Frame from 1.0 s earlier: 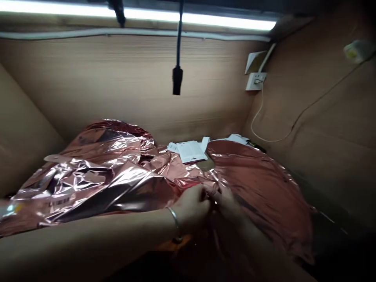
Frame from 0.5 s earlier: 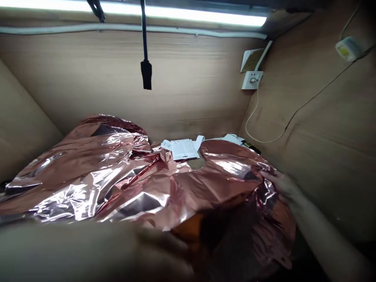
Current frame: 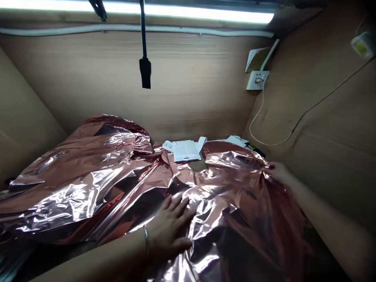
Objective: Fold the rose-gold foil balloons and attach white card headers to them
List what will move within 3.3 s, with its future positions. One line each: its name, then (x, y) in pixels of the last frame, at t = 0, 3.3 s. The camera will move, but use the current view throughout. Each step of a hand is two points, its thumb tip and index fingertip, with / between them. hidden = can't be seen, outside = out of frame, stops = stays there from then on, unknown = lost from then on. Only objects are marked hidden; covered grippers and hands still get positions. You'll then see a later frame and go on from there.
rose-gold foil balloon: (217, 215) (225, 193)
left hand: (194, 246)/(198, 209) (230, 160)/(230, 162)
right hand: (263, 168)/(265, 168) (243, 158)/(238, 159)

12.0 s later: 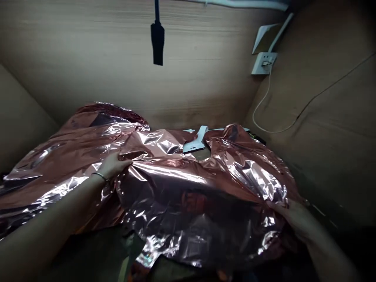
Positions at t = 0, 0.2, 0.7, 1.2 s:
rose-gold foil balloon: (197, 196) (200, 199) (207, 199) (205, 197)
left hand: (134, 163)/(131, 159) (143, 161)/(135, 145) (180, 201)/(184, 184) (177, 204)/(181, 185)
right hand: (265, 201)/(277, 209) (268, 190)/(273, 191) (262, 181)/(264, 181) (253, 172)/(261, 176)

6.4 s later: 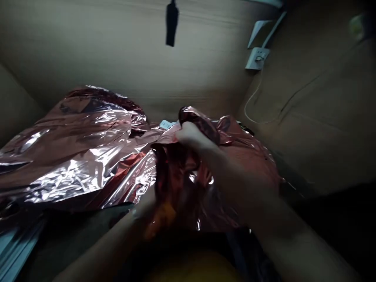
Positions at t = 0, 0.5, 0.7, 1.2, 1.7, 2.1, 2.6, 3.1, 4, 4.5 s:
rose-gold foil balloon: (182, 168) (176, 167) (174, 170) (177, 167) (181, 169) (180, 168) (181, 170) (182, 172) (192, 194) (188, 173)

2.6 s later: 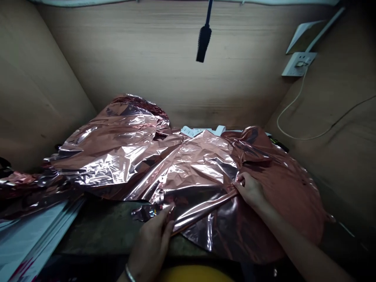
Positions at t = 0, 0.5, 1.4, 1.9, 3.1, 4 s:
rose-gold foil balloon: (197, 179) (198, 181) (205, 207) (204, 183) (203, 192) (208, 188)
left hand: (174, 221)/(174, 207) (185, 236)/(186, 235) (199, 209)/(201, 214) (179, 202)/(185, 194) unknown
right hand: (235, 182)/(239, 182) (235, 183)/(239, 182) (240, 226)/(227, 223) (233, 196)/(238, 204) (230, 219)/(218, 202) (234, 219)/(218, 201)

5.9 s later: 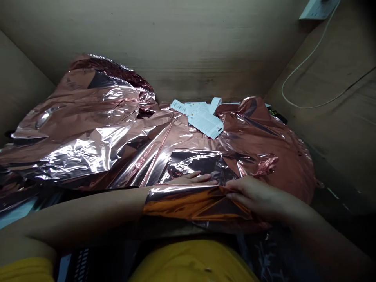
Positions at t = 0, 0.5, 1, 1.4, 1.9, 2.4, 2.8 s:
rose-gold foil balloon: (191, 192) (193, 190) (194, 186) (197, 186) (203, 189) (195, 185) (204, 185)
right hand: (226, 194)/(230, 202) (232, 188)/(229, 192) (226, 184)/(227, 189) (226, 184)/(227, 190) (228, 219)/(212, 190) (232, 194)/(217, 185) (256, 205)/(241, 194)

